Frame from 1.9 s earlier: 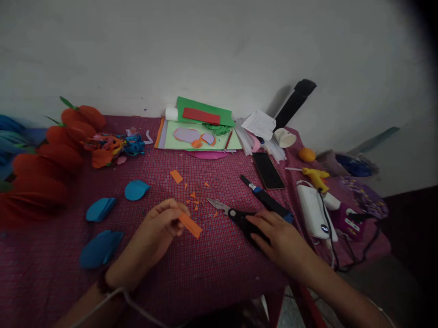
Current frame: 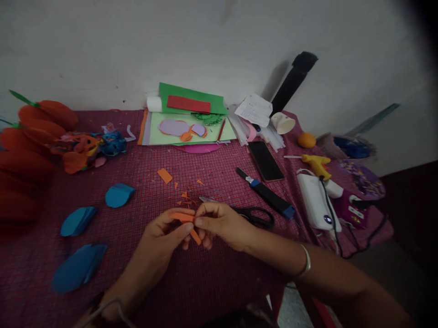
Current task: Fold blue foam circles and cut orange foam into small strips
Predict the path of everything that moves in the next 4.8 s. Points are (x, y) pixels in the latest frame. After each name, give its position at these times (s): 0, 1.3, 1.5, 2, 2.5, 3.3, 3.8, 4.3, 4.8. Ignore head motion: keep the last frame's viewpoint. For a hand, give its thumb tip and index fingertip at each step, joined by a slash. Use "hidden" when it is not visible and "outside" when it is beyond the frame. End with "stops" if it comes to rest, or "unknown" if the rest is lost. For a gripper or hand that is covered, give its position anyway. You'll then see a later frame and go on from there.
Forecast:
orange foam strip: (195, 236) (194, 219) (156, 231) stops
orange foam strip: (184, 218) (191, 210) (189, 217) (179, 221) (192, 235) (192, 231) (192, 230) (194, 227) (192, 240)
orange foam strip: (183, 217) (190, 208) (188, 215) (180, 220) (192, 234) (192, 230) (193, 229) (193, 225) (164, 212)
left hand: (193, 223)/(194, 218) (191, 222)/(193, 213) (196, 222)/(202, 212) (190, 223)/(197, 244) (205, 242)/(206, 269) (199, 230)/(197, 248) (199, 232)/(198, 250) (196, 230)/(197, 246) (175, 210)/(181, 226)
right hand: (192, 221)/(197, 225) (196, 217)/(197, 233) (193, 222)/(193, 240) (199, 218)/(200, 221) (194, 237)/(193, 233) (194, 229)/(195, 224) (194, 232)/(196, 224) (196, 233)/(197, 224) (201, 236)/(196, 219)

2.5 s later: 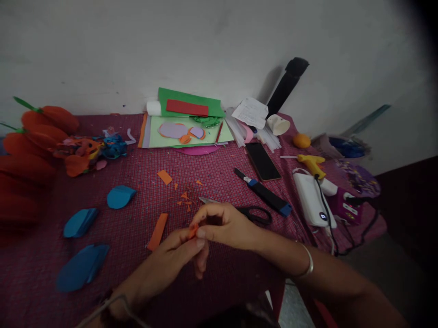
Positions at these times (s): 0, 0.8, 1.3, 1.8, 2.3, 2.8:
orange foam strip: (192, 231) (192, 228) (193, 227) (193, 224) (166, 211) (192, 221)
left hand: (206, 240)/(207, 266) (199, 228)/(197, 246) (199, 230)/(199, 248) (196, 228)/(197, 244) (176, 209)/(182, 224) (198, 227)/(200, 233)
right hand: (195, 234)/(193, 231) (194, 226)/(195, 223) (194, 230)/(196, 223) (197, 231)/(198, 222) (202, 234)/(196, 217) (199, 226)/(192, 214)

